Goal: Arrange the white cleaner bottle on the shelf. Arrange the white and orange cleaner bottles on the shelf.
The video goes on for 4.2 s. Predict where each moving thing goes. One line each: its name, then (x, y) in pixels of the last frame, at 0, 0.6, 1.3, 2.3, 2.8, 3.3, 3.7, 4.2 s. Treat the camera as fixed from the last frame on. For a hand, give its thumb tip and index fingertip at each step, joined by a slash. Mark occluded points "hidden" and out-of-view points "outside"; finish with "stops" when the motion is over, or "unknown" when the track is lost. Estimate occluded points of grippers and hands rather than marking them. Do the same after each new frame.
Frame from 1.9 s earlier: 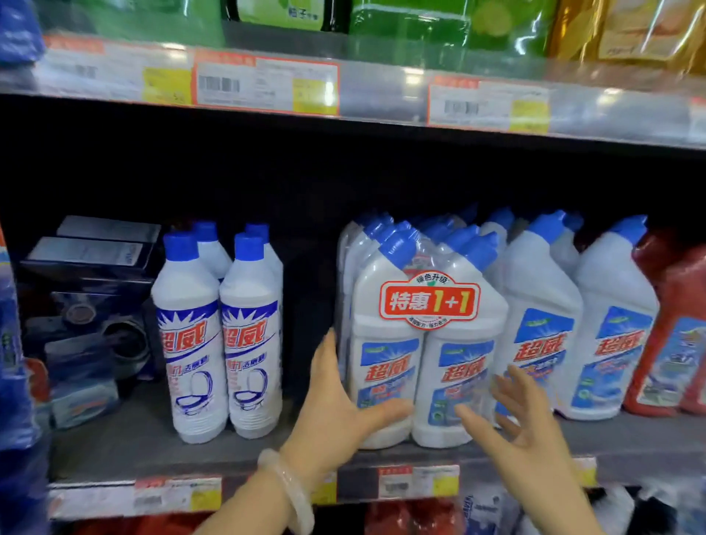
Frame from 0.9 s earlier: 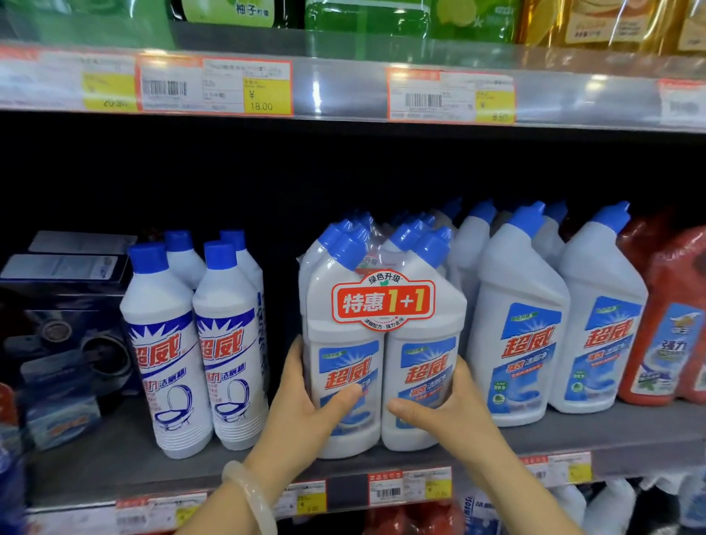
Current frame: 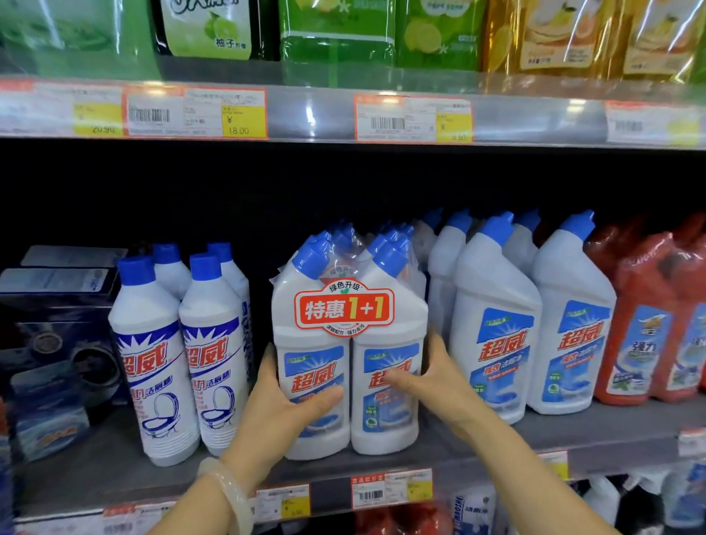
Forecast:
white angled-neck cleaner bottle with blue cap: (495, 325) (495, 325) (495, 325) (495, 325) (495, 325) (484, 327) (474, 325) (477, 325)
left hand: (337, 397)/(313, 351) (341, 391)/(323, 352) (336, 396)/(320, 347) (336, 396)/(285, 339) (519, 391)/(441, 324) (495, 354)/(464, 325) (491, 352)/(467, 326) (500, 349)/(466, 327)
right hand: (372, 380)/(403, 321) (367, 389)/(380, 332) (367, 404)/(368, 349) (364, 400)/(391, 335) (501, 365)/(513, 356) (487, 370)/(496, 339) (468, 377)/(484, 345) (473, 377)/(471, 341)

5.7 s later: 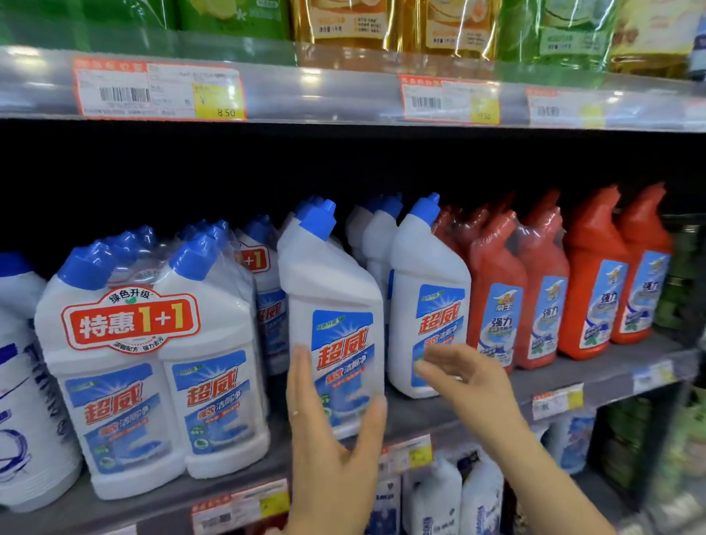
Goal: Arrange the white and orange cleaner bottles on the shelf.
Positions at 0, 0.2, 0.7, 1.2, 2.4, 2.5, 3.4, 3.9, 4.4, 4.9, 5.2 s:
shrink-wrapped orange-red cleaner twin pack: (516, 296) (516, 296) (516, 296) (516, 296) (516, 296) (516, 296) (527, 292) (539, 299) (558, 299) stops
left hand: (380, 402)/(311, 340) (477, 411)/(417, 341) (470, 360)/(406, 345) (474, 411)/(422, 364) (482, 432)/(448, 364) (529, 411)/(486, 347) (545, 337)/(455, 322) (521, 350)/(459, 332) (700, 303)/(631, 263) (650, 277)/(563, 265) (633, 272)/(566, 271)
right hand: (412, 363)/(420, 342) (456, 341)/(464, 328) (465, 326)/(447, 345) (450, 345)/(449, 338) (473, 374)/(531, 341) (514, 363)/(561, 331) (532, 281)/(552, 235) (550, 292)/(567, 236) (652, 252)/(685, 222) (630, 259)/(638, 230) (653, 246)/(639, 251)

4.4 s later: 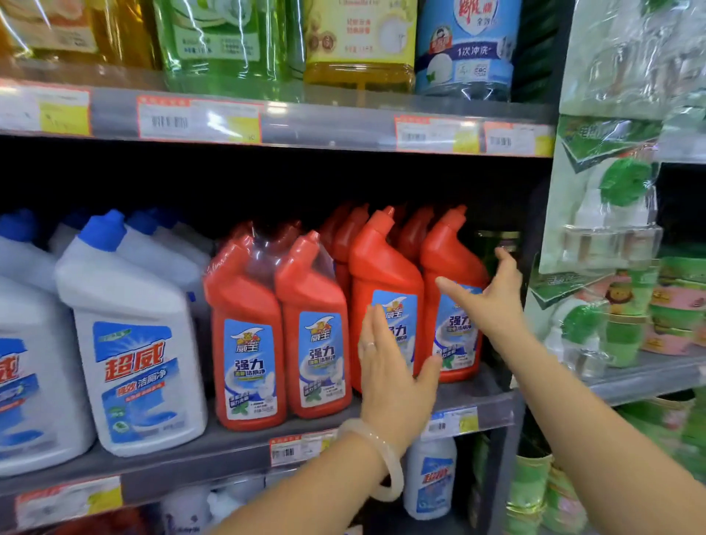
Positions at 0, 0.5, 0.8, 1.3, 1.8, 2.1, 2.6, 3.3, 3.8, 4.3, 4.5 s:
orange cleaner bottle: (453, 298) (452, 295) (457, 297) (458, 302) (461, 299) (462, 298) (460, 297) (457, 299) (465, 304) (468, 307) (473, 306)
left hand: (436, 345)/(372, 295) (430, 311)/(345, 291) (412, 304)/(356, 298) (399, 320)/(356, 301) (397, 400)/(391, 369) (380, 389)/(365, 368) (374, 382)/(373, 376) (394, 396)/(404, 349) (399, 391)/(407, 349) (407, 401)/(405, 351) (409, 393)/(363, 341)
right hand: (436, 282)/(489, 250) (429, 289)/(464, 256) (449, 275)/(469, 279) (472, 280)/(470, 281) (434, 325)/(489, 298) (437, 327)/(497, 306) (431, 335)/(499, 297) (420, 266)/(481, 235) (435, 281)/(474, 239) (436, 287)/(482, 234) (442, 332)/(501, 286)

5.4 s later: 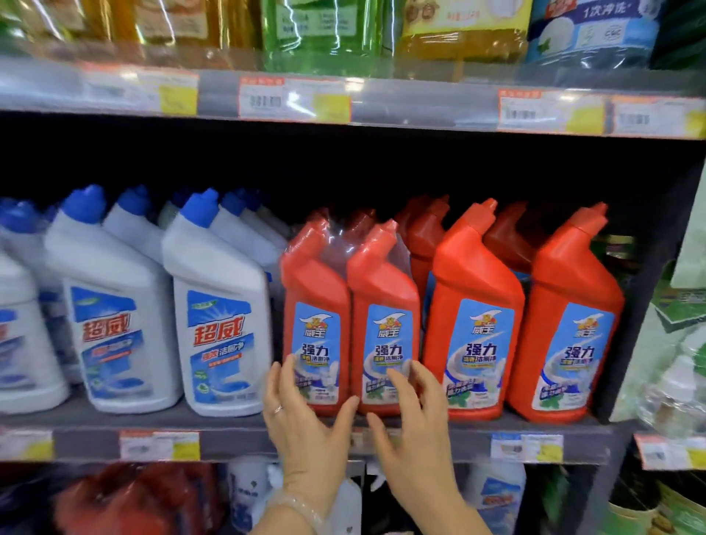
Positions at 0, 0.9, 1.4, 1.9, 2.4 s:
left hand: (356, 398)/(295, 353) (156, 422)/(107, 386) (38, 396)/outside (35, 411)/outside unknown
right hand: (368, 415)/(383, 367) (180, 424)/(192, 386) (28, 444)/(79, 396) (14, 467)/(75, 420) unknown

